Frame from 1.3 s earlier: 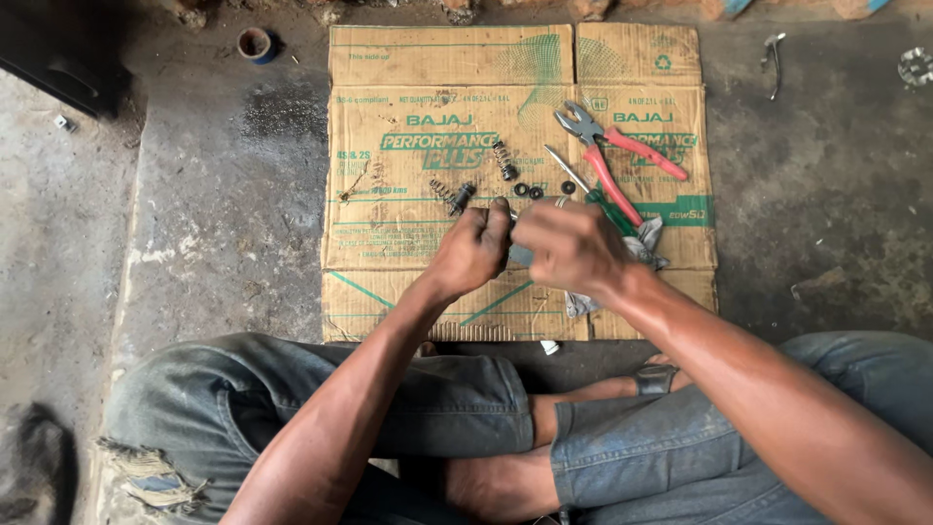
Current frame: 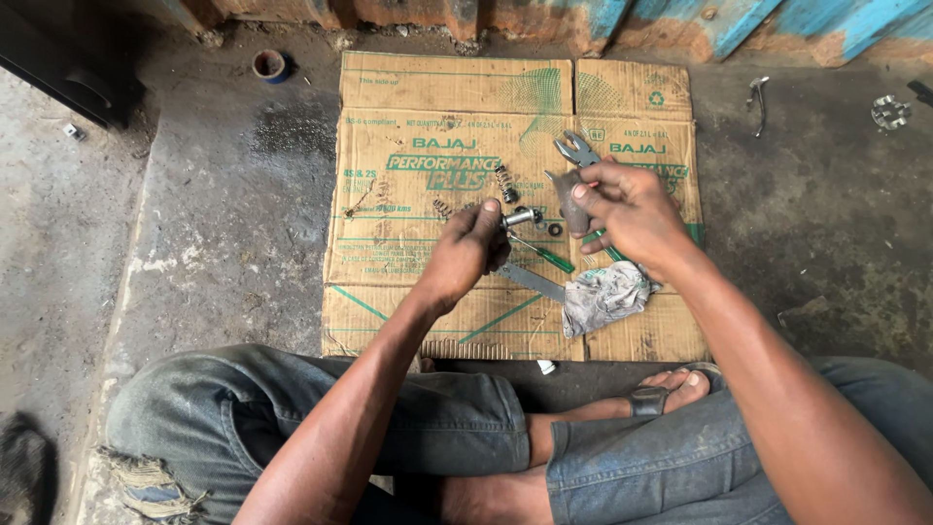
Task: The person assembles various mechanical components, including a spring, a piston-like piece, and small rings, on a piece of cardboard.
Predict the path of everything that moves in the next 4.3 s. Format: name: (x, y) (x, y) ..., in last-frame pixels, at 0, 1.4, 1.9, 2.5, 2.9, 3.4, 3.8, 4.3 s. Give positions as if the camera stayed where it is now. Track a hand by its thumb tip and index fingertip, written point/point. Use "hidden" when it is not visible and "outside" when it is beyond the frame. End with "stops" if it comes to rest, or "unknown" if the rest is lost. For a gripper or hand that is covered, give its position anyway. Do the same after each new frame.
small metal piston: (519, 217) (515, 228) (523, 218) (527, 214) (526, 222) (507, 248) (500, 244) (495, 242)
grey sandpaper piece: (571, 203) (530, 244) (551, 197) (548, 225) (558, 221) (518, 234) (517, 250) (515, 254)
left hand: (494, 198)/(498, 236) (516, 229)/(536, 236) (526, 231)/(531, 233) (531, 229)/(535, 219) (533, 238)/(535, 224) (532, 257)/(523, 264) (540, 260)/(529, 261) (537, 254)/(536, 256)
right hand: (577, 192)/(568, 189) (545, 216)/(516, 211) (577, 196)/(557, 184) (544, 220)/(535, 199) (563, 193)/(541, 203) (513, 235)/(510, 228) (516, 235)/(523, 233) (509, 236)/(509, 231)

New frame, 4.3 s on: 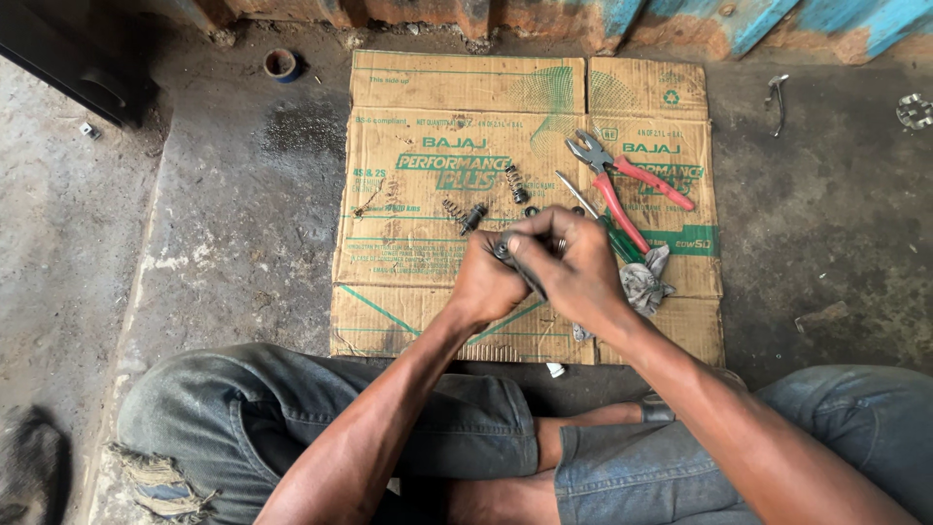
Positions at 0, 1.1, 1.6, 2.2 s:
small metal piston: (501, 249) (533, 279) (526, 280) (533, 274)
left hand: (544, 261)/(543, 263) (517, 305)/(526, 286) (516, 299)/(514, 292) (516, 297)/(512, 290)
right hand: (516, 244)/(516, 239) (559, 246)/(526, 263) (559, 252)/(526, 266) (560, 240)/(529, 247)

